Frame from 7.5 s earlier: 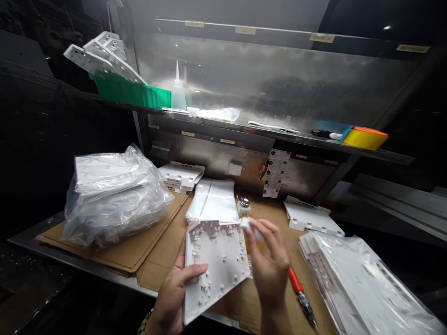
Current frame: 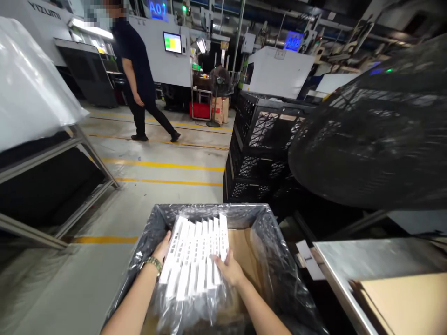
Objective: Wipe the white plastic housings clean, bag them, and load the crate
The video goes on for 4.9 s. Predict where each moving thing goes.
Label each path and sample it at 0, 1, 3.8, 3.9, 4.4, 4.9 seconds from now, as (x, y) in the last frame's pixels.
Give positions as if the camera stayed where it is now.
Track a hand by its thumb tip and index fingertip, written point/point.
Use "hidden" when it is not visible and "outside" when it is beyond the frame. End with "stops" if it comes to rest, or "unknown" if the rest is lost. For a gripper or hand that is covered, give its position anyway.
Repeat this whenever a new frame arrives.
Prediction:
right hand: (216, 256)/(221, 245) (224, 297)/(208, 260) unknown

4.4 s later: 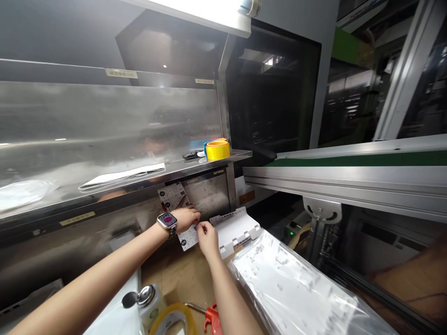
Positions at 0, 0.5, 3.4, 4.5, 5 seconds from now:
left hand: (198, 223)/(196, 223) (200, 221)/(198, 222) outside unknown

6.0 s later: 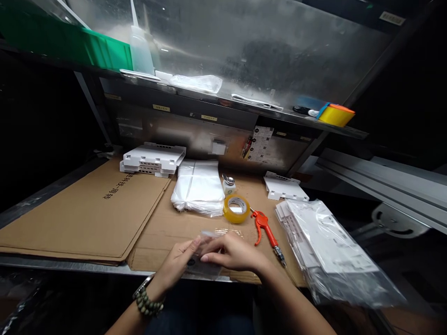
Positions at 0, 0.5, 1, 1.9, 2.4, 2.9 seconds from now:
printed paper label: (203, 261) (200, 271) (210, 272) (215, 273) (205, 255) hidden
small clear plastic pouch: (205, 258) (203, 262) (214, 265) (218, 262) (210, 249) (218, 237)
left hand: (201, 238)/(212, 238) (197, 228)/(207, 231) (210, 241)/(211, 237) (205, 242)/(205, 233) (200, 244)/(199, 229) (205, 245)/(212, 228)
right hand: (203, 260)/(200, 261) (223, 238)/(215, 235) (217, 238)/(217, 231) (235, 225)/(231, 226) unknown

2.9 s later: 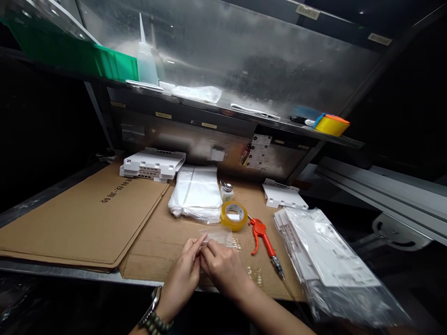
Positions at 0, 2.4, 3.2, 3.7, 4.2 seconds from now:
small clear plastic pouch: (213, 244) outside outside outside hidden
left hand: (200, 252)/(208, 235) outside outside outside unknown
right hand: (204, 253)/(198, 255) outside outside outside outside

